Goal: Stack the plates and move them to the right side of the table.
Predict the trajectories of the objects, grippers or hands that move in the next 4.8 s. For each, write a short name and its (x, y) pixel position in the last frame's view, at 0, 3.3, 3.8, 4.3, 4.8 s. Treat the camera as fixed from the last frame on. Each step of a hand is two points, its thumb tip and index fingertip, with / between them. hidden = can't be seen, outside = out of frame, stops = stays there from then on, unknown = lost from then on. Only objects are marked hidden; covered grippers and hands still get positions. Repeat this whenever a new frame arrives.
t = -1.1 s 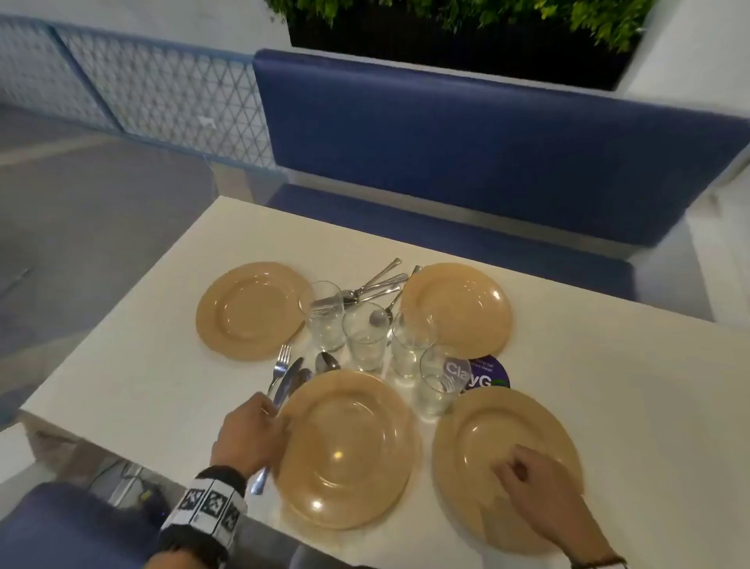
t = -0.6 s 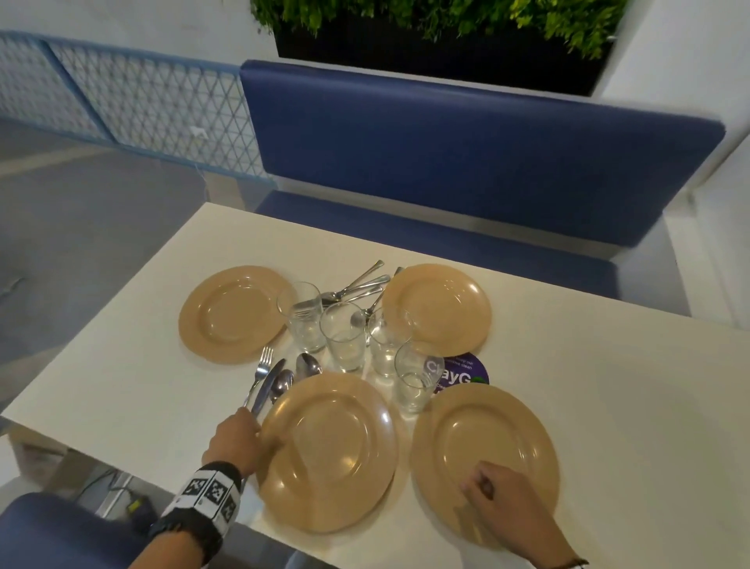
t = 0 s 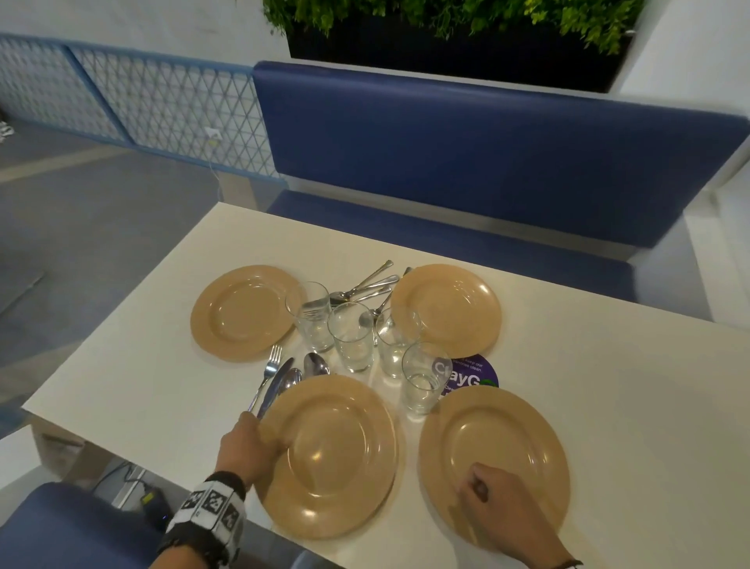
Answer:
tan plate: (248, 311) (248, 311) (301, 376) (367, 459) (454, 567)
tan plate: (326, 454) hidden hidden hidden (452, 563)
tan plate: (493, 462) hidden hidden hidden (440, 560)
tan plate: (445, 311) hidden hidden hidden (419, 554)

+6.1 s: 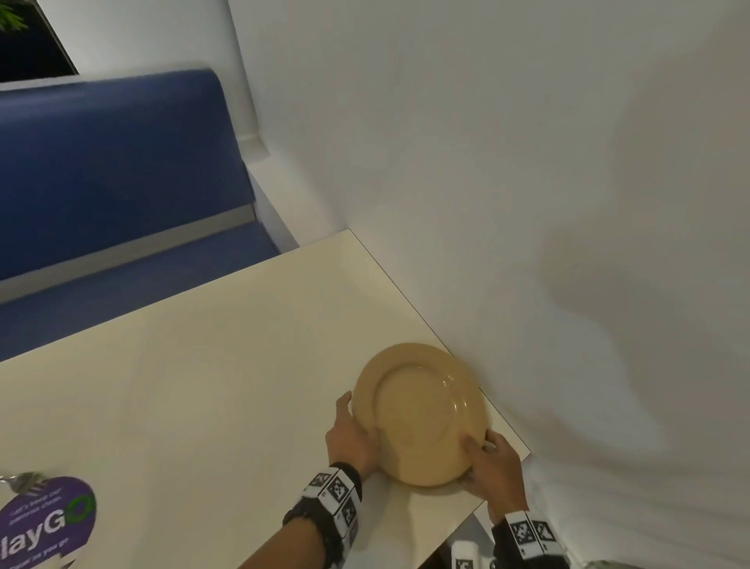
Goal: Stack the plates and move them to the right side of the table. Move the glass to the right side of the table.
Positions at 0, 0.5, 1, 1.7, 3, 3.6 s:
tan plate: (418, 414) (412, 412) (404, 408) stops
tan plate: (418, 414) (412, 412) (404, 408) stops
clear drinking glass: outside outside outside outside (359, 307) (394, 287)
clear drinking glass: outside outside outside outside (32, 430) (316, 301)
left hand: (376, 426)/(355, 392) (360, 453)/(344, 426) outside outside (116, 441)/(83, 427) (339, 332)/(310, 308)

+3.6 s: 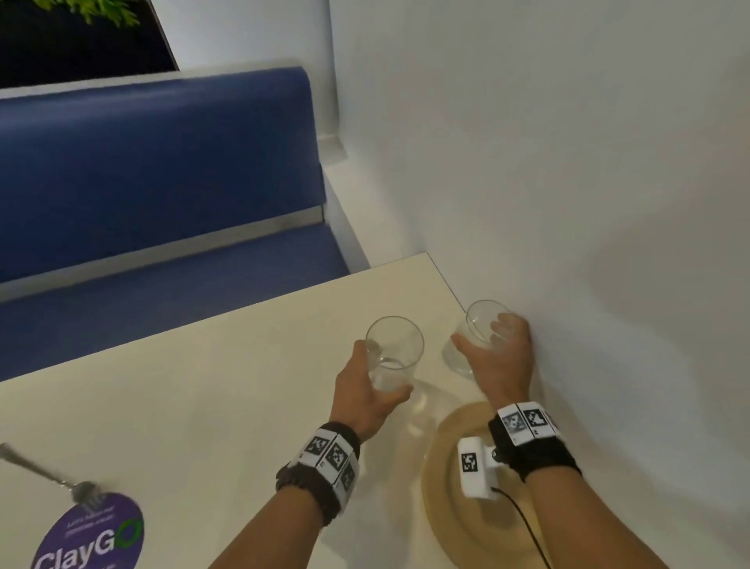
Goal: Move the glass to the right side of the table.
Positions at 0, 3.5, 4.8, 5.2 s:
clear drinking glass: (478, 337) (495, 344) stops
clear drinking glass: (393, 354) (447, 363) stops
clear drinking glass: hidden (345, 399) (439, 294) (452, 300)
clear drinking glass: hidden outside (298, 354) (349, 323)
left hand: (411, 388)/(381, 351) outside (346, 367)/(310, 334) (386, 342)/(351, 309)
right hand: (454, 337)/(496, 315) (277, 409)/(334, 370) (427, 295)/(446, 274) (450, 307)/(463, 278)

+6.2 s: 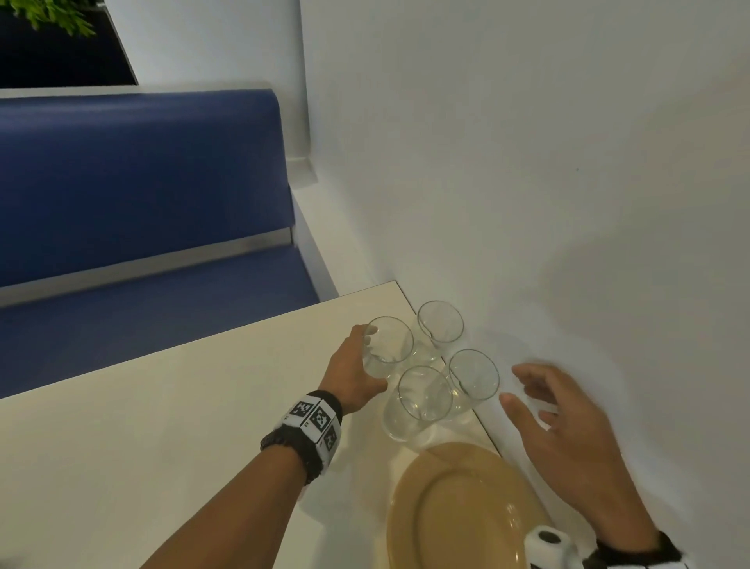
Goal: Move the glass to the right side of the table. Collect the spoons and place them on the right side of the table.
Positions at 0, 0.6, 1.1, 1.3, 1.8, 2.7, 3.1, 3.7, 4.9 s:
clear drinking glass: (386, 348) (370, 366) stops
left hand: (384, 383)/(375, 333) (195, 545)/(196, 556) outside outside unknown
right hand: (506, 398)/(511, 371) outside outside outside outside outside outside outside unknown

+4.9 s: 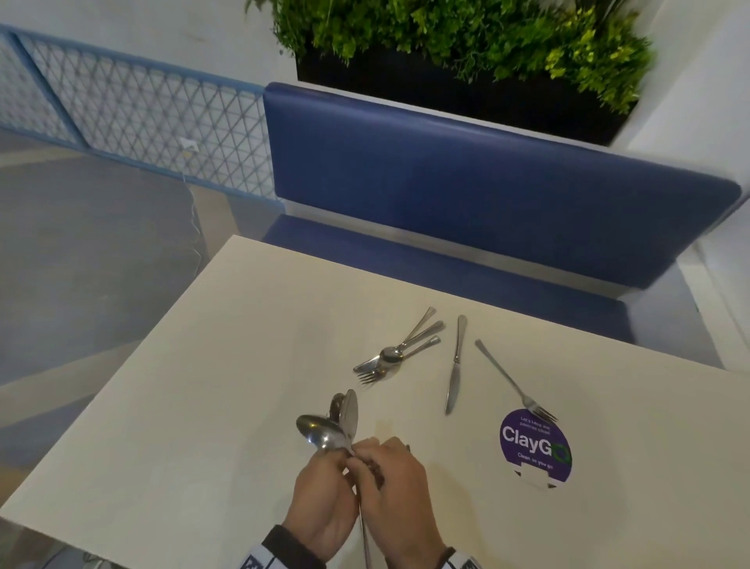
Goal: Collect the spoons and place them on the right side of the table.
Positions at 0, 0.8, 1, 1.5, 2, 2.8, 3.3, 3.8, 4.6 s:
metal spoon: (349, 452) (349, 460) (344, 441) (266, 461) (281, 450) (431, 459) outside outside outside
metal spoon: (354, 455) (349, 460) (343, 440) (265, 459) (279, 447) (432, 458) outside outside outside
metal spoon: (349, 449) (350, 461) (344, 443) (268, 464) (283, 453) (428, 461) outside outside outside
metal spoon: (407, 337) (407, 337) (407, 337) (404, 343) (400, 345) (423, 464) outside outside outside
left hand: (357, 456)/(371, 440) (354, 448)/(366, 442) (348, 439)/(371, 445) (269, 458)/(286, 467) (291, 455)/(302, 458) (427, 472)/(442, 473) outside outside outside
right hand: (349, 461)/(342, 463) (347, 470)/(340, 483) (338, 457)/(337, 468) (422, 335)/(400, 328) (409, 338)/(407, 344) (429, 486)/(417, 482) outside outside outside

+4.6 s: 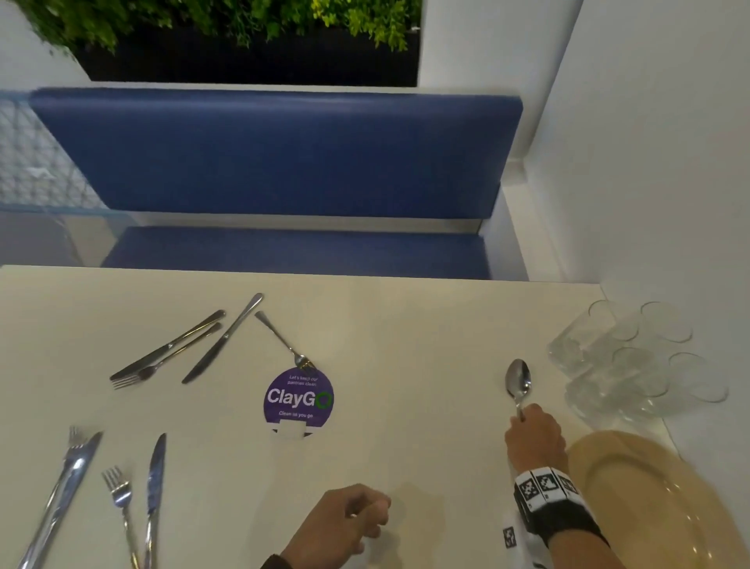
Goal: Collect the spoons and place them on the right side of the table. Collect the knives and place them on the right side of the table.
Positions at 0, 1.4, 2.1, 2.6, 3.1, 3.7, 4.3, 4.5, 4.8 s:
metal spoon: (521, 413) hidden hidden hidden (249, 410) hidden hidden hidden hidden
metal spoon: (521, 413) hidden hidden hidden (249, 410) hidden hidden hidden hidden
metal spoon: (521, 413) hidden hidden hidden (249, 410) hidden hidden hidden hidden
metal spoon: (521, 413) hidden hidden hidden (249, 410) hidden hidden hidden hidden
metal table knife: (62, 501) (59, 511) (54, 488) (52, 463) (69, 460) (77, 433) (14, 438) (19, 437) (29, 429)
metal table knife: (154, 502) (198, 487) (143, 470) (97, 454) (81, 455) (90, 430) (31, 434) (36, 433) (45, 424)
metal table knife: (224, 338) (224, 338) (224, 338) (224, 338) (224, 338) (222, 337) (208, 396) (182, 392) (84, 401)
left hand: (383, 496)/(388, 502) (55, 532)/(44, 528) (55, 494)/(50, 506) (50, 460)/(66, 446) (68, 460)/(88, 432) (68, 444)/(84, 441) (24, 430)/(32, 443) (26, 426)/(40, 431) (37, 412)/(52, 420)
right hand: (517, 419)/(520, 422) (176, 496)/(192, 501) (132, 458)/(117, 468) (81, 440)/(64, 457) (71, 441)/(38, 472) (203, 337)/(203, 333) (200, 391)/(200, 387) (165, 396)/(163, 396) (55, 404)/(48, 407)

